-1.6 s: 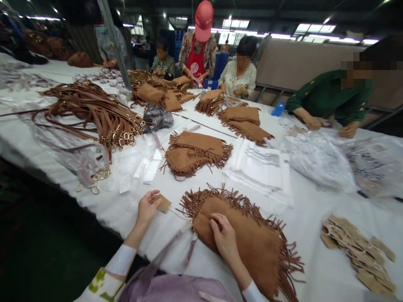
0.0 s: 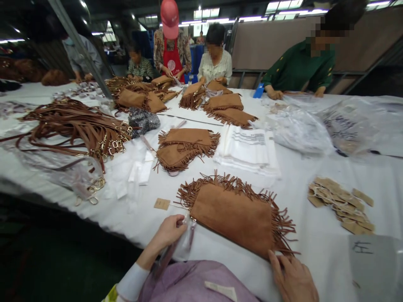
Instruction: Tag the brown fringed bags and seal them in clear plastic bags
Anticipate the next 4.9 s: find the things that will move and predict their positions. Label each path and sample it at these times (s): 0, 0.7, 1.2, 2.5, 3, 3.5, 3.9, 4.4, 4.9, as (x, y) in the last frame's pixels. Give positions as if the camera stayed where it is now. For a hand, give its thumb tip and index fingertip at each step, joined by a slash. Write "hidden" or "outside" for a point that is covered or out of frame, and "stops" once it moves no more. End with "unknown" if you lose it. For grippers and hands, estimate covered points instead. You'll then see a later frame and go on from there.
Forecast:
brown fringed bag: (233, 216) (235, 215) (220, 238) hidden hidden (229, 235) (236, 224) (235, 220) (233, 221)
kraft paper hang tag: (162, 204) (162, 204) (164, 208) hidden hidden (168, 212) (202, 217) (212, 216) (221, 223)
left hand: (186, 225)/(186, 225) (207, 206)/(204, 208) (185, 232)/(189, 226) unknown
right hand: (271, 256)/(271, 256) (274, 246)/(270, 264) (253, 245)/(247, 235) unknown

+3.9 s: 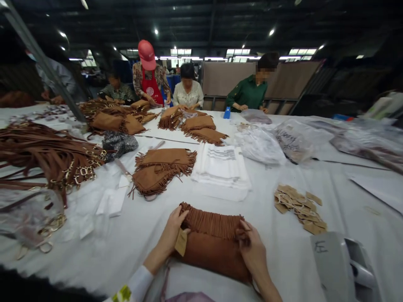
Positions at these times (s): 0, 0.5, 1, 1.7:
kraft paper hang tag: (181, 242) (191, 239) (198, 246) (194, 243)
left hand: (189, 228)/(188, 211) (191, 238)/(193, 214) (197, 251)/(209, 230) outside/(168, 292)
right hand: (239, 230)/(240, 220) (219, 252)/(209, 242) (210, 266)/(213, 240) (212, 259)/(205, 242)

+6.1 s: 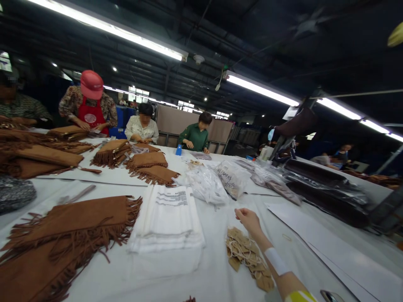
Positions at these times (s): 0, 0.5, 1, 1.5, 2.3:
small translucent plastic sleeve: hidden (214, 196) (199, 239) outside outside
right hand: (236, 209)/(236, 214) (208, 199)/(211, 203) (202, 237)/(200, 241) outside outside

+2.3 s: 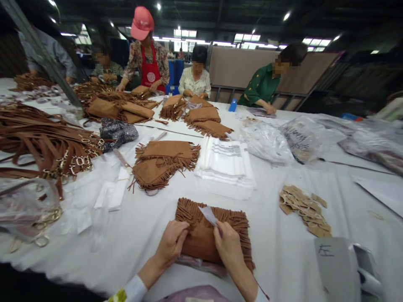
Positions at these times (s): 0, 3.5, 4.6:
brown fringed bag: (211, 234) (215, 224) (215, 224)
small translucent plastic sleeve: (208, 215) (195, 225) (195, 225)
brown fringed bag: (154, 172) (158, 160) (161, 162)
left hand: (185, 230)/(190, 226) (146, 161)/(145, 152) (213, 188)/(215, 179)

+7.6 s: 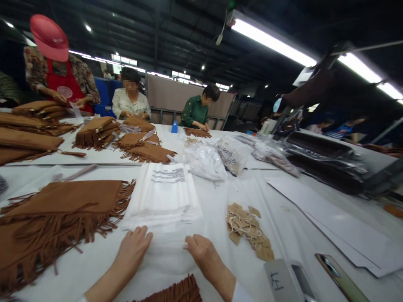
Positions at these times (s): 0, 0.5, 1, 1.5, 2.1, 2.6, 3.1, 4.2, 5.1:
brown fringed bag: (176, 294) (176, 294) (176, 294) (176, 294) (176, 294) (176, 294) (176, 294) outside outside
clear printed plastic bag: (167, 239) (170, 233) (166, 232) (150, 248) (147, 256) (144, 273) (142, 292) outside outside
right hand: (192, 240)/(190, 248) (209, 239)/(208, 240) (207, 221)/(209, 223) (191, 264)/(194, 266) (192, 285)/(194, 287) outside outside outside outside

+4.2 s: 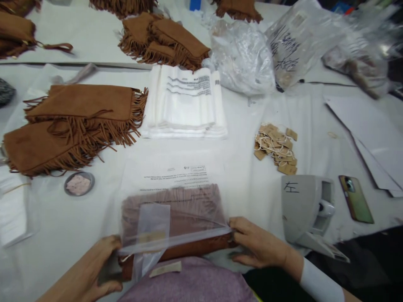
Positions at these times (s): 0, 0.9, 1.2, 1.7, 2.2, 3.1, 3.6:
brown fringed bag: (175, 228) (175, 238) (175, 235) (179, 231) (178, 217) (175, 196) (174, 193)
kraft paper hang tag: (152, 239) (147, 245) (148, 243) (153, 239) (150, 222) (150, 192) (150, 189)
small translucent plastic sleeve: (152, 237) (146, 246) (148, 245) (152, 240) (151, 221) (152, 193) (152, 192)
clear printed plastic bag: (173, 201) (174, 200) (176, 203) (179, 207) (180, 210) (177, 197) (174, 201)
left hand: (117, 274)/(123, 244) (122, 264)/(124, 243) (126, 265)/(127, 243) (130, 267)/(131, 244) (128, 244)/(124, 248) (120, 228)/(119, 228) (120, 236)/(120, 225)
right hand: (236, 252)/(236, 246) (232, 252)/(228, 245) (227, 242)/(225, 236) (224, 243)/(225, 232) (228, 235)/(222, 229) (214, 249)/(213, 243) (169, 240)/(155, 226)

